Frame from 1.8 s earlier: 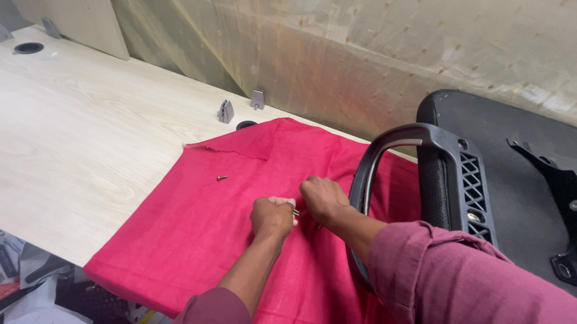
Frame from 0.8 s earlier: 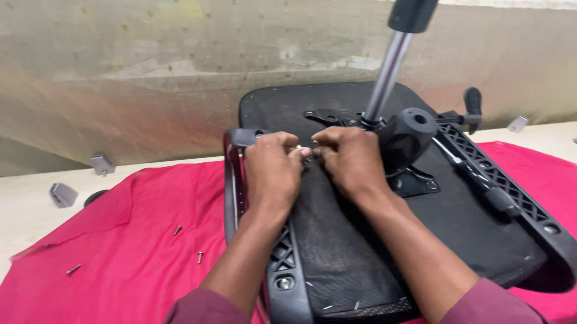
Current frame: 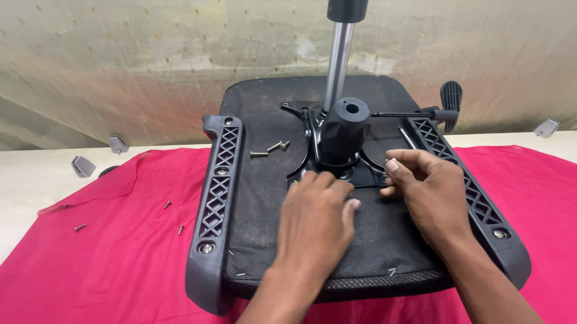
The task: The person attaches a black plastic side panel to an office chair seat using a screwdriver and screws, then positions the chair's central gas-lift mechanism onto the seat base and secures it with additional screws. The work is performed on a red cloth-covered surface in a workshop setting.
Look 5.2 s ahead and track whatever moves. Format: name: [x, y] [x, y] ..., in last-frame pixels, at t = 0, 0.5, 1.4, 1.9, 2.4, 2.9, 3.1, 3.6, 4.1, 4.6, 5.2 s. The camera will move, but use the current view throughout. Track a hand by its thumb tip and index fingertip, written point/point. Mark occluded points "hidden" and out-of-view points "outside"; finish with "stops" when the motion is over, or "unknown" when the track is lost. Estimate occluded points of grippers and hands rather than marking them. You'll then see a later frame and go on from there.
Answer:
metal bolt: [392, 162] hidden hidden hidden hidden [379, 169] hidden hidden hidden hidden hidden
metal bolt: [259, 154] [259, 154] [259, 154] [259, 154] [259, 154] [259, 154] [259, 154] [259, 154] [262, 162] [264, 168] [264, 154]
left hand: [355, 202]/[348, 188] [387, 186]/[382, 169] [385, 177]/[384, 171] [384, 173]/[381, 172] [383, 172]/[381, 170] [378, 196]/[364, 161] [370, 200]/[359, 166] [366, 201]/[356, 160] [271, 173]/[276, 148] [262, 182]/[271, 174] [272, 172]/[273, 168]
right hand: [388, 160]/[383, 155] [403, 159]/[397, 153] [393, 161]/[390, 158] [392, 167]/[385, 157] [387, 170]/[395, 170] [383, 171]/[388, 165] [376, 169]/[390, 168] [374, 166]/[393, 174] [379, 170]/[388, 169] [375, 169]/[381, 165] [375, 166]/[385, 170]

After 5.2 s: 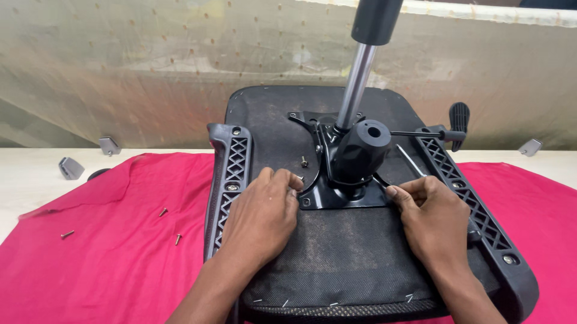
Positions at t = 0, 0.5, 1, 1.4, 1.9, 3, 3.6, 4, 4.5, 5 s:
metal bolt: [299, 178] hidden hidden hidden [311, 192] hidden hidden hidden hidden hidden
left hand: [293, 190]/[292, 186] [309, 192]/[297, 191] [309, 177]/[302, 177] [312, 189]/[304, 175] [310, 193]/[314, 175] [316, 186]/[312, 181] [318, 191]/[307, 185] stops

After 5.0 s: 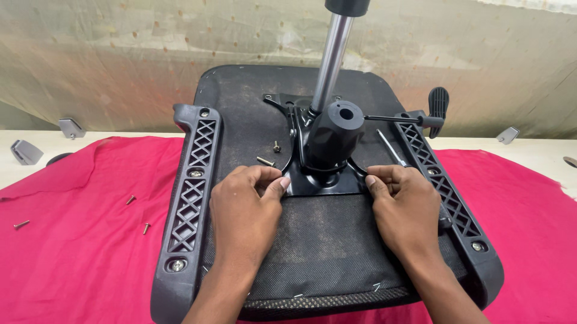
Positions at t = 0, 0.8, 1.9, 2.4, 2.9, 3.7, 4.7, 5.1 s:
right hand: [369, 176]/[372, 171] [368, 176]/[377, 179] [368, 178]/[381, 182] [366, 176]/[378, 181] [369, 177]/[374, 174] [365, 178]/[379, 175] [369, 173]/[377, 180] [374, 175]/[377, 170]

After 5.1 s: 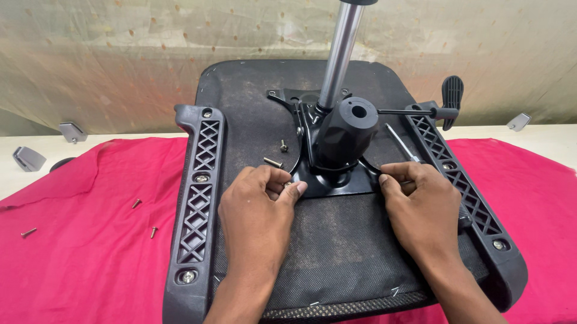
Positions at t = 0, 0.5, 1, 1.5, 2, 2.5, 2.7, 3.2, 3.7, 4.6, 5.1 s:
left hand: [302, 188]/[287, 182] [298, 189]/[289, 180] [298, 185]/[292, 179] [294, 188]/[292, 179] [295, 191]/[288, 173] [295, 189]/[287, 171] [294, 188]/[290, 179] [294, 188]/[290, 175] [289, 181]/[282, 166] [243, 133]/[238, 130] [243, 135]/[237, 129]
right hand: [384, 177]/[387, 171] [382, 176]/[386, 174] [384, 173]/[386, 173] [383, 178]/[387, 178] [384, 177]/[386, 172] [384, 179]/[387, 174] [379, 179]/[387, 181] [381, 179]/[388, 181] [379, 179]/[387, 181] [264, 163]/[266, 137] [258, 160]/[263, 154]

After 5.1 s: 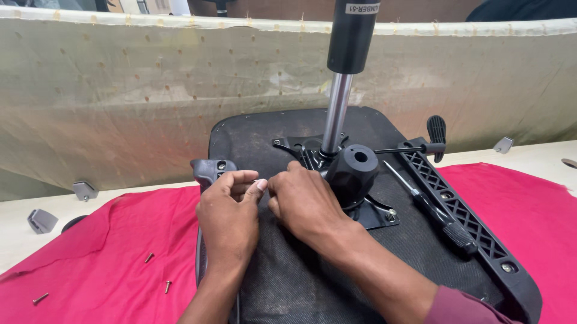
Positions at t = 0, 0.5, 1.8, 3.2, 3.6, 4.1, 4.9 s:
left hand: [260, 182]/[254, 176] [272, 169]/[265, 166] [268, 129]/[265, 122] [280, 129]/[278, 127] [277, 129]/[274, 120] [283, 128]/[280, 127] [283, 128]/[278, 128]
right hand: [275, 203]/[279, 197] [386, 134]/[372, 137] [348, 131]/[347, 130] [343, 124]/[341, 129] [341, 124]/[342, 130] [337, 126]/[336, 129] [342, 126]/[342, 126]

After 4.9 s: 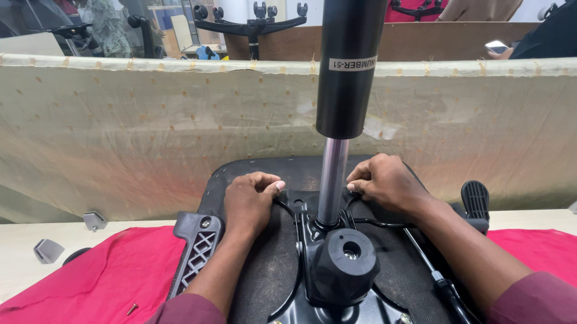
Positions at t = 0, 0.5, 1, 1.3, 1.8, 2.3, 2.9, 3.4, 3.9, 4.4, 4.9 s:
right hand: [351, 186]/[352, 183] [351, 193]/[355, 183] [347, 185]/[359, 189] [347, 189]/[354, 186] [342, 184]/[356, 186] [341, 188]/[361, 192] [342, 188]/[354, 190] [345, 185]/[353, 185] [346, 187]/[355, 188] stops

